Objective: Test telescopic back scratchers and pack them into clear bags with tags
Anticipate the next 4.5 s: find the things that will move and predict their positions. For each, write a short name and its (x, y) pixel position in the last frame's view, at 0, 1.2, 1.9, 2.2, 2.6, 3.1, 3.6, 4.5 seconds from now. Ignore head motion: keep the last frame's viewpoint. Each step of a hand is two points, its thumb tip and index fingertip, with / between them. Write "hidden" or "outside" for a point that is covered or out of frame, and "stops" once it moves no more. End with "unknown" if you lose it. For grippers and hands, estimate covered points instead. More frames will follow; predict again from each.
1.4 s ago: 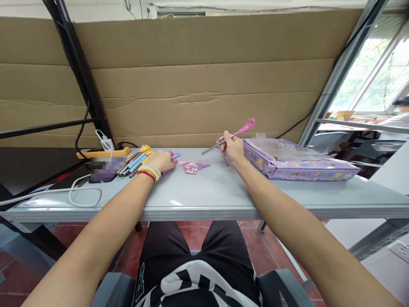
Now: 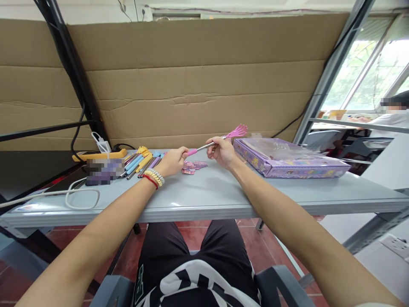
pink telescopic back scratcher: (214, 143) (229, 204) (223, 210) (225, 204) (206, 161) (192, 153) (187, 146) (195, 156)
pink handle sleeve: (188, 154) (204, 213) (205, 218) (206, 219) (195, 178) (179, 163) (178, 155) (187, 164)
left hand: (187, 153)/(189, 156) (207, 215)/(211, 213) (209, 218)/(213, 221) (213, 215)/(207, 240) (200, 169)/(189, 189) (186, 158)/(168, 168) (180, 149)/(175, 163) (190, 159)/(184, 172)
right hand: (211, 137)/(209, 142) (270, 185)/(258, 200) (251, 196)/(251, 204) (279, 177)/(255, 191) (233, 119)/(228, 140) (218, 132)/(217, 146) (207, 126)/(202, 136) (215, 140)/(212, 150)

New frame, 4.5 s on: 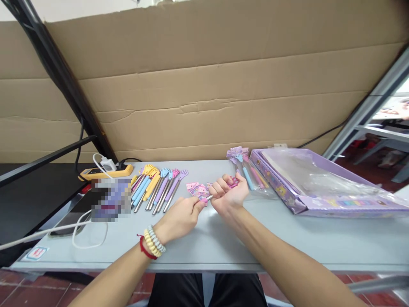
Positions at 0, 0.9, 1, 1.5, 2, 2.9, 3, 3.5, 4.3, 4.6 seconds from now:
pink telescopic back scratcher: (212, 196) (207, 182) (206, 180) (202, 177) (203, 177) (197, 174) (198, 174) (200, 177) (206, 167) (215, 162)
pink handle sleeve: (201, 203) (194, 186) (193, 185) (191, 179) (191, 178) (186, 178) (187, 178) (189, 183) (146, 172) (129, 167)
left hand: (206, 202)/(199, 218) (200, 186)/(201, 190) (200, 184)/(201, 185) (194, 180)/(194, 177) (194, 179)/(194, 177) (189, 179)/(190, 178) (189, 179)/(190, 178) (191, 184)/(191, 186) (180, 174)/(182, 174) (147, 168)/(152, 164)
right hand: (236, 173)/(232, 187) (224, 156)/(216, 169) (227, 155)/(216, 169) (222, 168)/(223, 182) (221, 167)/(224, 182) (219, 180)/(216, 178) (218, 183)/(215, 180) (211, 186)/(213, 182) (240, 154)/(236, 163) (321, 153)/(306, 163)

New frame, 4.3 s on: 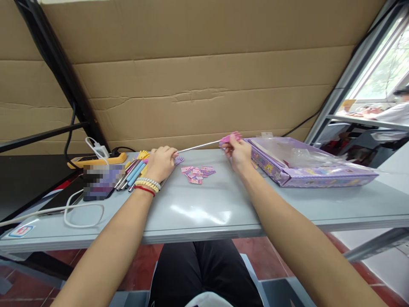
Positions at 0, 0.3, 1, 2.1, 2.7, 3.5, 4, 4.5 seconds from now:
pink telescopic back scratcher: (199, 146) (207, 141) (203, 144) (195, 160) (200, 142) (209, 146) (202, 150) (195, 159)
pink handle sleeve: (141, 153) (124, 148) hidden hidden (139, 149) (125, 153) hidden hidden
left hand: (175, 154)/(177, 156) (142, 149)/(147, 147) (157, 153)/(162, 154) (189, 161)/(189, 162) (155, 148)/(159, 149) (142, 152)/(146, 151) (176, 157)/(178, 159) (189, 160)/(191, 161)
right hand: (230, 130)/(227, 141) (299, 128)/(287, 138) (253, 130)/(257, 137) (198, 159)/(201, 153) (268, 122)/(261, 135) unknown

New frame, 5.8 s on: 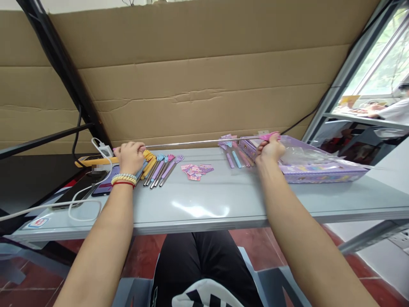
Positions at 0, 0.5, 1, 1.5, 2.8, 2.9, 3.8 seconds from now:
pink telescopic back scratcher: (199, 142) (207, 147) (197, 148) (193, 152) (194, 161) stops
pink handle sleeve: (127, 149) (118, 154) (108, 160) hidden hidden hidden hidden
left hand: (143, 148)/(147, 149) (141, 152)/(143, 154) (127, 147)/(130, 153) (180, 153)/(174, 161) (193, 162)/(190, 163) stops
right hand: (280, 128)/(269, 141) (301, 139)/(287, 144) (277, 138)/(276, 139) unknown

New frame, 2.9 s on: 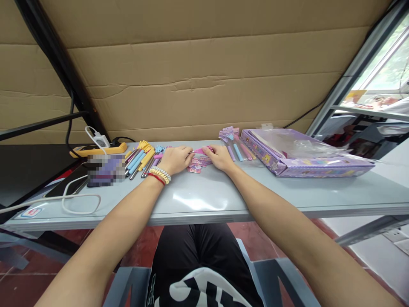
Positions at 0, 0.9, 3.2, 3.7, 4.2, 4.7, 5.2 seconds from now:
pink telescopic back scratcher: (194, 153) (194, 151) (173, 138) (181, 140) (181, 144) (194, 145) (202, 141)
pink handle sleeve: hidden hidden hidden hidden (152, 158) (169, 154) (189, 149)
clear plastic bag: hidden hidden (211, 148) (200, 159) (195, 165) stops
left hand: (193, 153)/(190, 155) (191, 153)/(191, 155) (173, 138)/(175, 140) (180, 141)/(180, 143) (182, 145)/(182, 144) (188, 149)/(195, 143) (194, 151)/(189, 128)
right hand: (203, 147)/(212, 156) (204, 157)/(207, 158) (201, 159)/(197, 162) (195, 166)/(199, 169) (194, 166)/(209, 168) (194, 149)/(200, 159) (200, 141)/(198, 142)

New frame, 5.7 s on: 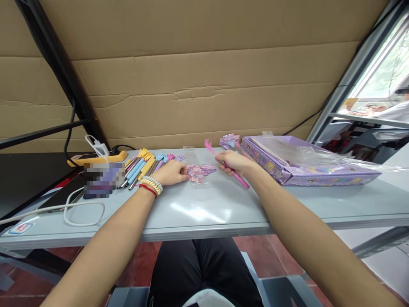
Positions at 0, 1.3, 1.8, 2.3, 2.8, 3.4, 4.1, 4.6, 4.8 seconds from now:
pink telescopic back scratcher: (226, 165) (212, 163) (212, 162) (214, 158) (214, 158) (204, 160) (205, 159) (201, 160) (198, 159)
pink handle sleeve: (240, 180) (230, 182) (230, 181) (226, 179) (226, 180) hidden hidden (210, 164) (208, 164)
clear plastic bag: (198, 171) (190, 162) (169, 142) (165, 143) (169, 143) (163, 145) (163, 144) (173, 146) (173, 145)
left hand: (188, 175)/(185, 177) (180, 156)/(189, 144) (173, 140)/(174, 135) (161, 137)/(170, 138) (195, 162)/(193, 160) (179, 153)/(176, 155) (176, 145)/(175, 151) (187, 152)/(186, 155) (187, 151)/(187, 154)
right hand: (211, 156)/(218, 160) (205, 172)/(212, 166) (204, 173)/(213, 164) (204, 168)/(215, 161) (202, 166)/(212, 162) (202, 163)/(206, 169) (205, 163)/(211, 168) (200, 166)/(198, 163) (200, 169)/(199, 152)

